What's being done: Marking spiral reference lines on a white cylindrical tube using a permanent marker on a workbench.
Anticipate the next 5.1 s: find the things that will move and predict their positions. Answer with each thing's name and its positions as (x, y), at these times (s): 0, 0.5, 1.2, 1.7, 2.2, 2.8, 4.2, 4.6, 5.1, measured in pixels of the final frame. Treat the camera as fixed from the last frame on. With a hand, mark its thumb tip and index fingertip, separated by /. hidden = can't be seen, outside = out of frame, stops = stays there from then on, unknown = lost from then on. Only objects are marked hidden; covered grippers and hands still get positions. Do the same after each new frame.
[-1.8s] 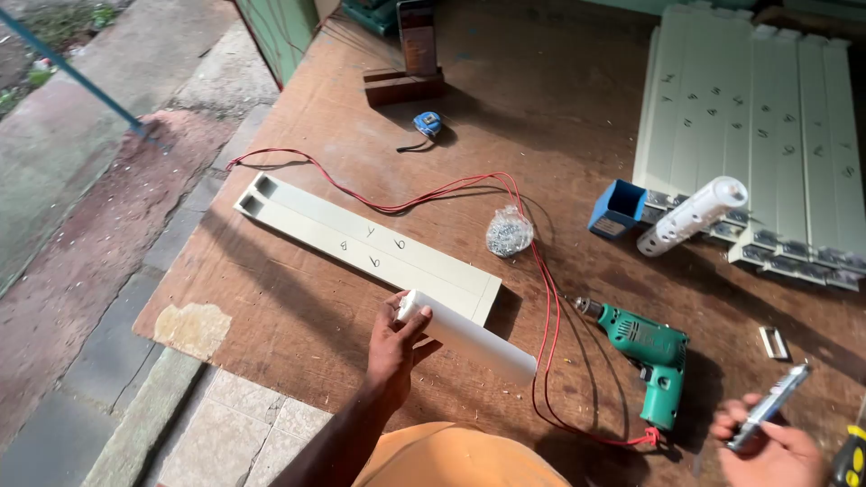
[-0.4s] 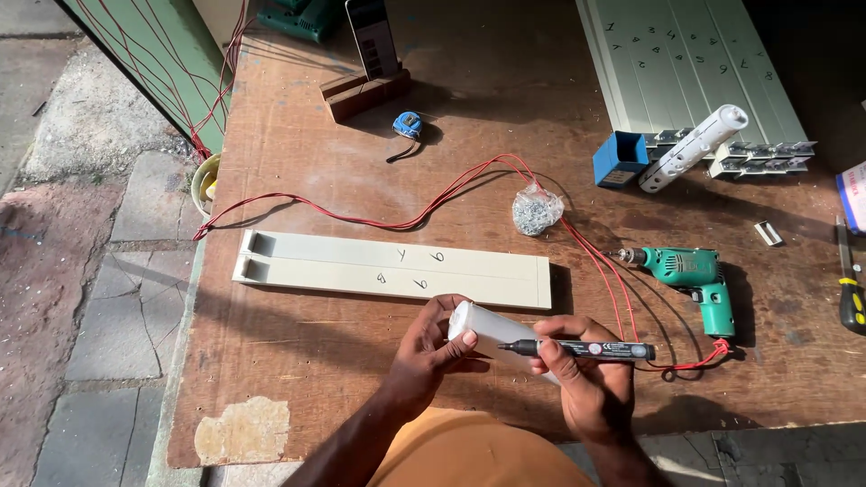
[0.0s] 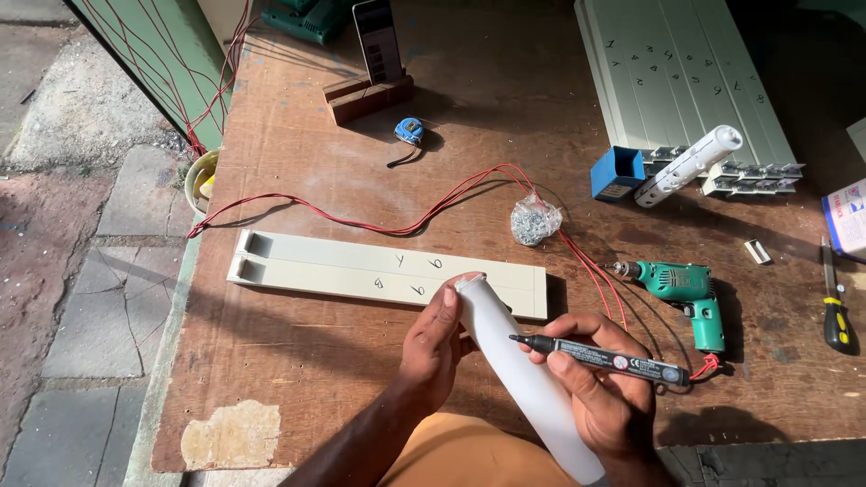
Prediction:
white cylindrical tube: (525, 380) (483, 357) (473, 356) (469, 355) (468, 354) (468, 352) (464, 326) (461, 322) (462, 313)
black permanent marker: (601, 358) (569, 317) (565, 299) (560, 301) (556, 301) (555, 307) (547, 331) (545, 335) (548, 343)
left hand: (446, 292)/(480, 280) (455, 304)/(490, 278) (459, 315)/(479, 273) (460, 320)/(475, 271) (458, 319)/(470, 270) (455, 317)/(470, 267) (425, 280)/(462, 245) (437, 290)/(467, 256) (429, 278)/(467, 249)
right hand: (553, 359)/(548, 332) (522, 303)/(527, 271) (514, 282)/(518, 248) (507, 279)/(512, 245) (505, 279)/(509, 245) (505, 287)/(511, 254) (497, 309)/(498, 275) (499, 317)/(498, 284) (501, 323)/(500, 289)

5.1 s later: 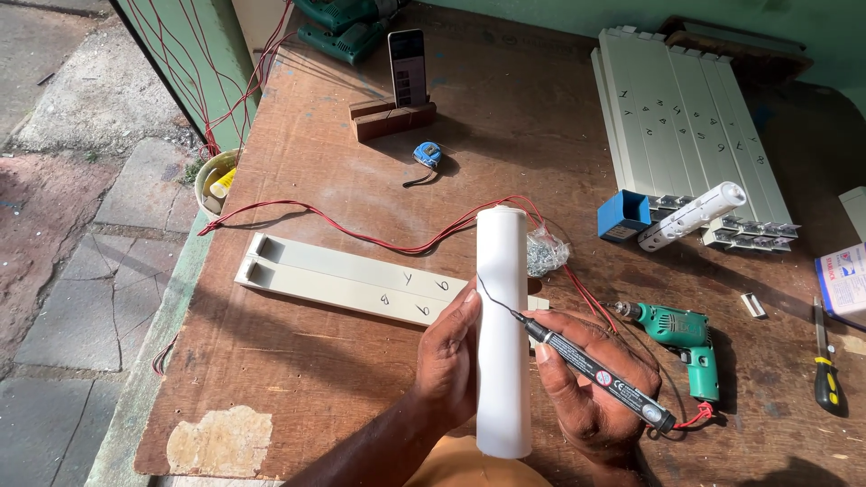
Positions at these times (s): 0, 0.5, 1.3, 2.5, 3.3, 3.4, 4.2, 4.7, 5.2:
white cylindrical tube: (502, 333) (503, 329) (503, 312) (501, 285) (504, 279) (503, 276) (492, 279) (489, 277) (522, 303)
black permanent marker: (594, 371) (595, 379) (599, 395) (608, 412) (614, 429) (615, 428) (626, 445) (628, 455) (670, 415)
left hand: (474, 295)/(508, 270) (495, 319)/(514, 276) (501, 314)/(515, 279) (473, 277)/(503, 257) (484, 271)/(512, 261) (479, 268)/(509, 256) (462, 269)/(512, 264) (459, 269)/(508, 263) (553, 329)/(525, 255)
right hand: (546, 347)/(546, 312) (550, 355)/(550, 321) (553, 372)/(552, 336) (560, 388)/(557, 353) (567, 403)/(563, 368) (568, 404)/(564, 369) (575, 422)/(573, 388) (580, 429)/(577, 403) (636, 383)/(637, 351)

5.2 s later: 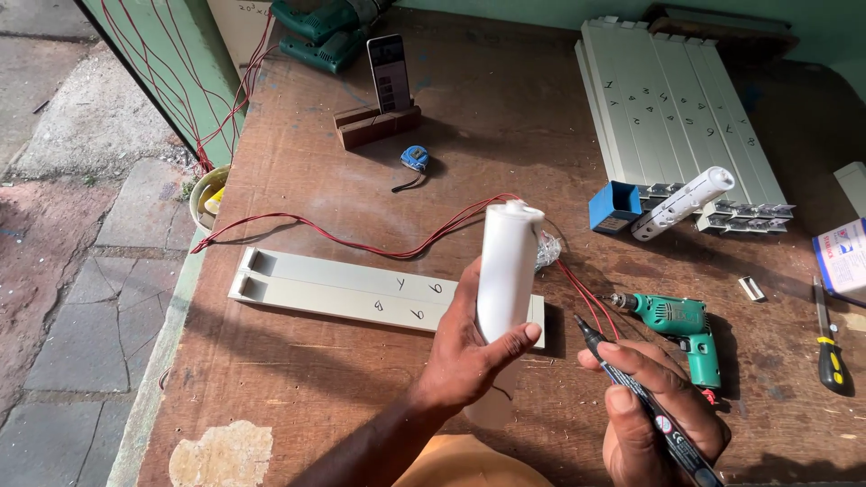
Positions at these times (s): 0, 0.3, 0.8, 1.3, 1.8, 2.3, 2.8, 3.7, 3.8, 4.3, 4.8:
white cylindrical tube: (503, 304) (518, 330) (520, 343) (519, 334) (518, 330) (518, 329) (518, 328) (510, 328) (509, 328) (509, 323) (502, 313)
black permanent marker: (651, 409) (630, 367) (645, 341) (616, 335) (617, 334) (618, 333) (613, 344) (593, 365) (591, 368) (589, 373) (578, 379)
left hand: (534, 329)/(504, 256) (538, 340)/(520, 262) (519, 336)/(520, 269) (533, 342)/(513, 264) (535, 343)/(508, 262) (535, 342)/(507, 260) (530, 333)/(510, 252) (492, 311)/(510, 256) (493, 310)/(511, 257) (481, 291)/(508, 254) (468, 280)/(501, 251)
right hand: (616, 378)/(616, 346) (594, 341)/(612, 298) (607, 316)/(622, 286) (578, 312)/(595, 275) (578, 306)/(597, 268) (580, 305)/(597, 266) (574, 315)/(590, 276) (553, 337)/(563, 298) (552, 341)/(561, 299) (549, 350)/(559, 308) (541, 355)/(550, 313)

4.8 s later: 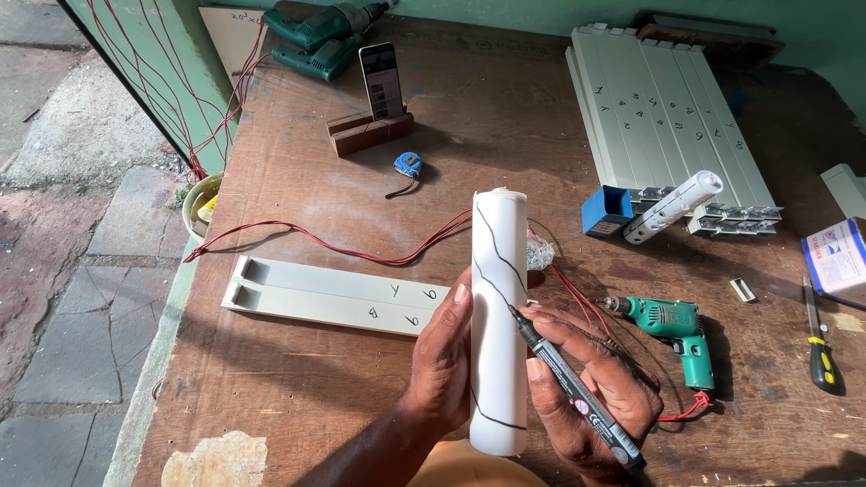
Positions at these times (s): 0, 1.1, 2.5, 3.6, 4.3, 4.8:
white cylindrical tube: (499, 322) (490, 312) (486, 284) (482, 265) (475, 259) (468, 255)
black permanent marker: (575, 388) (570, 408) (569, 414) (574, 425) (576, 438) (578, 441)
left hand: (464, 289)/(497, 259) (464, 300)/(490, 264) (458, 280)/(494, 257) (452, 271)/(479, 247) (445, 267)/(484, 252) (440, 264)/(483, 260)
right hand: (538, 364)/(546, 322) (532, 383)/(536, 341) (531, 390)/(536, 349) (533, 400)/(536, 372) (540, 409)/(544, 370) (541, 417)/(550, 377)

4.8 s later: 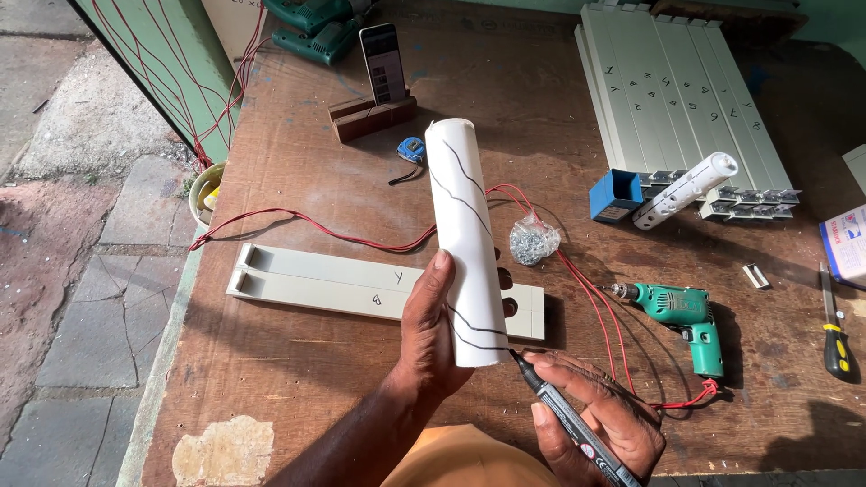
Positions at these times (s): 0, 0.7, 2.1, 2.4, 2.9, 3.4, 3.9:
white cylindrical tube: (468, 243) (467, 265) (501, 331) stops
black permanent marker: (579, 432) (605, 434) (615, 315) (614, 318) (608, 321) (606, 325) (604, 339)
left hand: (438, 253)/(484, 249) (432, 268)/(478, 241) (510, 331)/(507, 257) (514, 332)/(506, 253) (523, 333)/(505, 250) (521, 327)/(505, 247) (505, 319)/(500, 244)
right hand: (542, 406)/(551, 367) (568, 414)/(574, 383) (560, 284)/(575, 256) (557, 288)/(573, 260) (552, 288)/(571, 261) (550, 293)/(568, 263) (551, 308)/(563, 277)

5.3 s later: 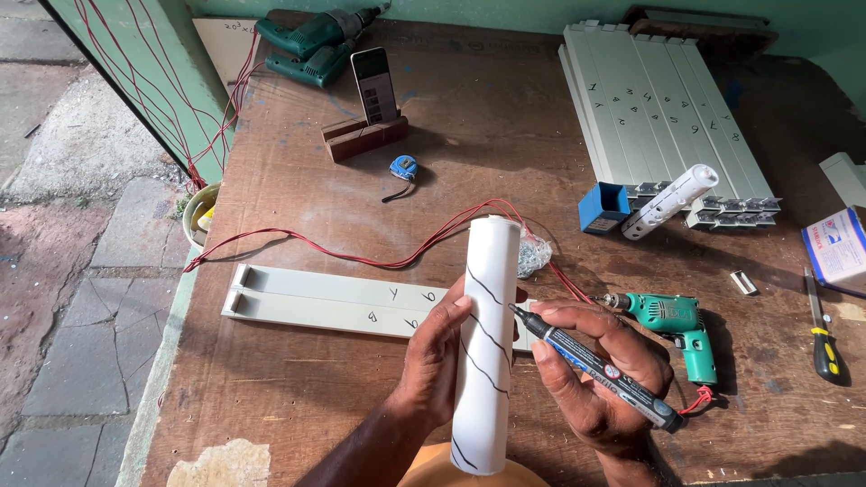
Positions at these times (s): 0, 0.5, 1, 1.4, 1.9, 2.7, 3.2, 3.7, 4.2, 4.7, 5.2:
white cylindrical tube: (486, 344) (485, 346) (480, 331) (484, 334) (487, 332) (491, 330) (490, 325) (483, 320) (479, 324) (469, 328) (478, 337)
black permanent marker: (595, 367) (584, 362) (593, 375) (591, 366) (583, 365) (573, 356) (575, 357) (593, 382) (589, 380) (602, 402) (587, 385)
left hand: (464, 301)/(499, 276) (467, 304)/(493, 267) (451, 288)/(474, 251) (460, 293)/(492, 268) (462, 293)/(486, 262) (471, 321)/(483, 250) (472, 320)/(474, 247) (458, 310)/(471, 244) (460, 310)/(477, 252) (450, 297)/(484, 279) (452, 297)/(482, 275)
right hand: (543, 342)/(552, 314) (529, 337)/(539, 314) (544, 353)/(552, 327) (538, 346)/(544, 317) (528, 343)/(536, 319) (519, 331)/(529, 307) (521, 335)/(529, 309) (541, 358)/(545, 331) (536, 360)/(542, 334) (550, 382)/(556, 351) (537, 373)/(544, 343)

